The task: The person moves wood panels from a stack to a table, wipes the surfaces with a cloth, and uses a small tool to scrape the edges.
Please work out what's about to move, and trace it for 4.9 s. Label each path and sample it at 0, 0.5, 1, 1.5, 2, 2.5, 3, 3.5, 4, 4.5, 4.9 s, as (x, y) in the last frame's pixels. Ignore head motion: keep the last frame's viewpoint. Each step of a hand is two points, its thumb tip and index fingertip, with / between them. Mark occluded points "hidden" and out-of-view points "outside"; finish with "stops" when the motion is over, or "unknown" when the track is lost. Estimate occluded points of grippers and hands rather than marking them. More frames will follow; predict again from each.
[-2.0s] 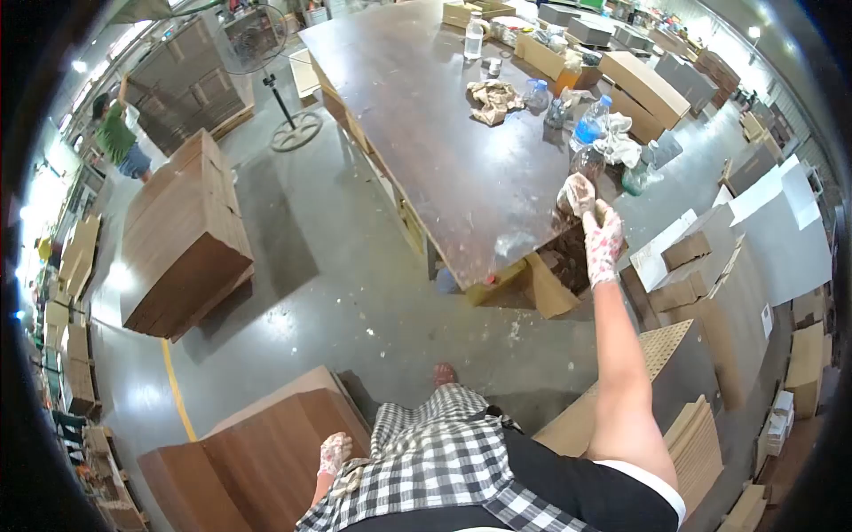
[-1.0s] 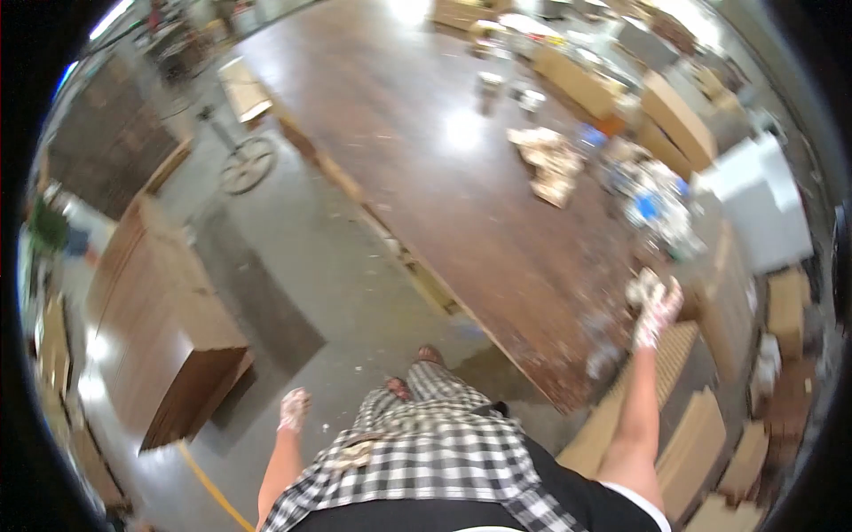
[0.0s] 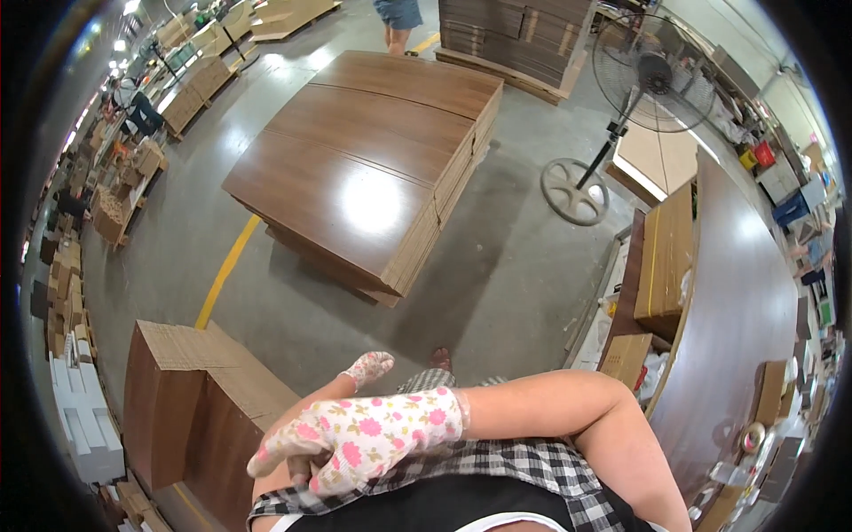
left hand: (392, 363)/(392, 362) (408, 336)/(409, 335) (376, 318)/(379, 321) (343, 298)/(351, 305) (351, 290)/(349, 301) (270, 380)/(275, 382) (224, 421)/(237, 413) (256, 416)/(256, 413) (269, 421)/(269, 413) (275, 420)/(275, 412) (263, 408)/(266, 401)
right hand: (319, 502)/(269, 478) (333, 486)/(243, 492) (405, 205)/(396, 204) (400, 276)/(421, 277) (406, 274)/(428, 271) (446, 284)/(458, 291) (314, 318)/(324, 319) (212, 328)/(211, 326) (194, 345)/(194, 347) (198, 348)/(192, 346) (203, 350)/(195, 345)

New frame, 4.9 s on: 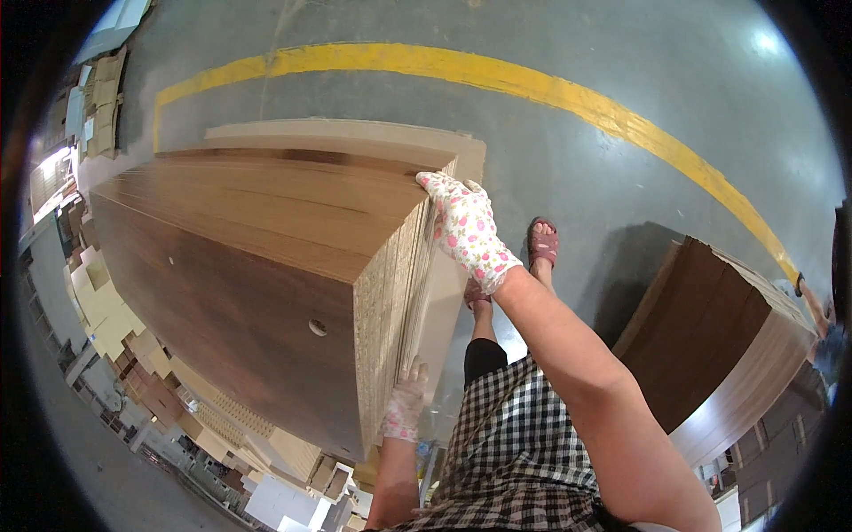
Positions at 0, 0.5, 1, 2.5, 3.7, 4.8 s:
bundle of brown wood panels: (740, 386) (740, 386) (740, 386) (740, 386) (740, 386) (657, 360)
left hand: (412, 388)/(418, 365) (407, 399)/(404, 366) (398, 398)/(395, 376) (401, 401)/(396, 378) (491, 338)/(487, 327) (660, 363)/(642, 342)
right hand: (424, 226)/(416, 182) (431, 211)/(420, 181) (424, 213)/(417, 186) (434, 219)/(417, 187) (513, 427)/(515, 424) (591, 440)/(581, 439)

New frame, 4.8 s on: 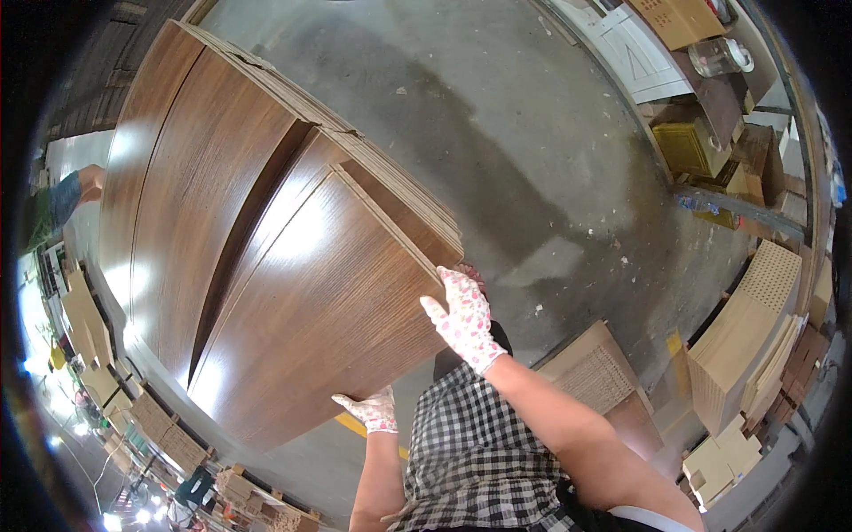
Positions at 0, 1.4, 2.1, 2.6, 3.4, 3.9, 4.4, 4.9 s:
bundle of brown wood panels: (319, 313) (374, 275) (380, 309) (405, 301) (497, 250) (699, 188) (799, 105) (779, 109)
left hand: (331, 394)/(346, 374) (434, 367)/(453, 368) (319, 445)/(334, 437) (324, 456)/(334, 448) (242, 427)/(253, 410) (142, 215)/(171, 209) unknown
right hand: (425, 298)/(447, 267) (556, 95)/(557, 98) (559, 34)/(567, 38) (546, 22)/(553, 27) (711, 90)/(697, 102) (810, 229)/(795, 218) (806, 304)/(792, 291) (803, 309)/(788, 309)

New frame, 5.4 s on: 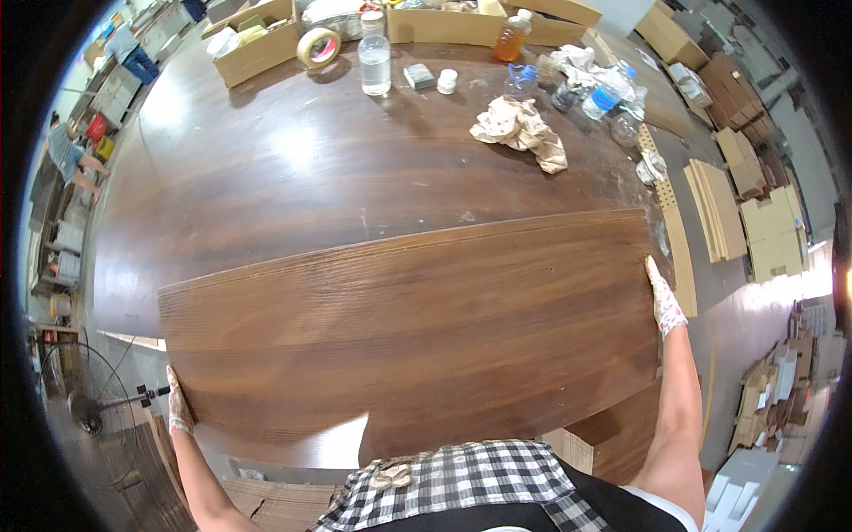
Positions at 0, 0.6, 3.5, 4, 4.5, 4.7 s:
bundle of brown wood panels: (419, 339) (405, 330) (448, 267) stops
large stained beige cloth: (520, 130) (520, 130) (524, 240) (648, 309) (669, 329) (580, 232)
left hand: (166, 369)/(184, 366) (164, 409)/(187, 415) (178, 307)/(168, 287) (248, 271)/(251, 243) (332, 250)/(344, 229) (381, 226)/(387, 201)
right hand: (651, 260)/(640, 264) (648, 292)/(648, 295) (483, 229)/(481, 223) (640, 296)/(633, 289) (666, 326)/(665, 314) (571, 254)/(573, 245)

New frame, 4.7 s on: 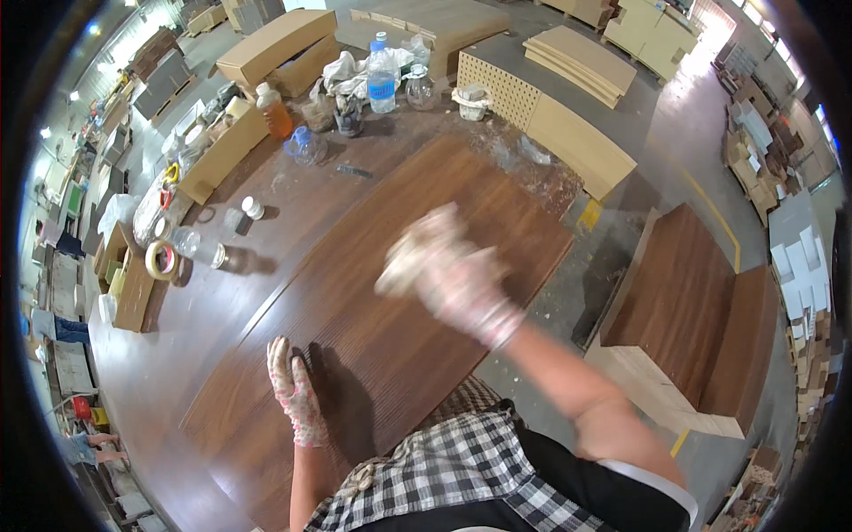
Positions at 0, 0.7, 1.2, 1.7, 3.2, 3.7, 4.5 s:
large stained beige cloth: (423, 249) (476, 166) (451, 181) (387, 295) (384, 296) (398, 316) (388, 353)
small metal scraper blade: (353, 170) (353, 170) (353, 170) (353, 170) (462, 151) (431, 160) (325, 258)
left hand: (293, 365)/(282, 345) (324, 342)/(305, 321) (314, 345)/(285, 326) (386, 348)/(370, 335) (380, 343)/(369, 336) (386, 366)/(376, 359) (378, 386)/(368, 387)
right hand: (431, 272)/(431, 260) (442, 181)/(441, 164) (418, 206)/(425, 188) (460, 160)/(455, 151) (469, 160)/(474, 160) (422, 183)/(425, 187) (348, 254)/(347, 253)

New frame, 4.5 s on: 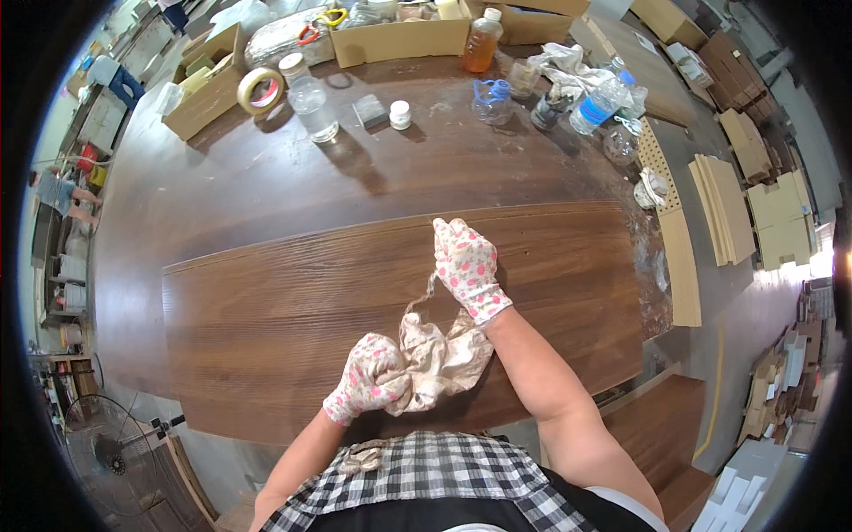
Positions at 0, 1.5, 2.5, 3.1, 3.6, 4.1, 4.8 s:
large stained beige cloth: (437, 359) (343, 412) (312, 418) (303, 417) (256, 420) (237, 425) (234, 431)
small metal scraper blade: (437, 223) (436, 227) (361, 241) (241, 288) (213, 279) (182, 289) (177, 286)
left hand: (406, 382)/(395, 377) (314, 428)/(305, 420) (291, 430)/(287, 419) (288, 425)/(286, 414) (242, 424)/(240, 415) (231, 428)/(231, 418) (229, 429)/(233, 419)
right hand: (458, 234)/(456, 231) (464, 234)/(471, 227) (388, 249)/(395, 241) (272, 286)/(275, 282) (240, 283)/(243, 282) (208, 289)/(208, 284) (198, 291)/(196, 281)

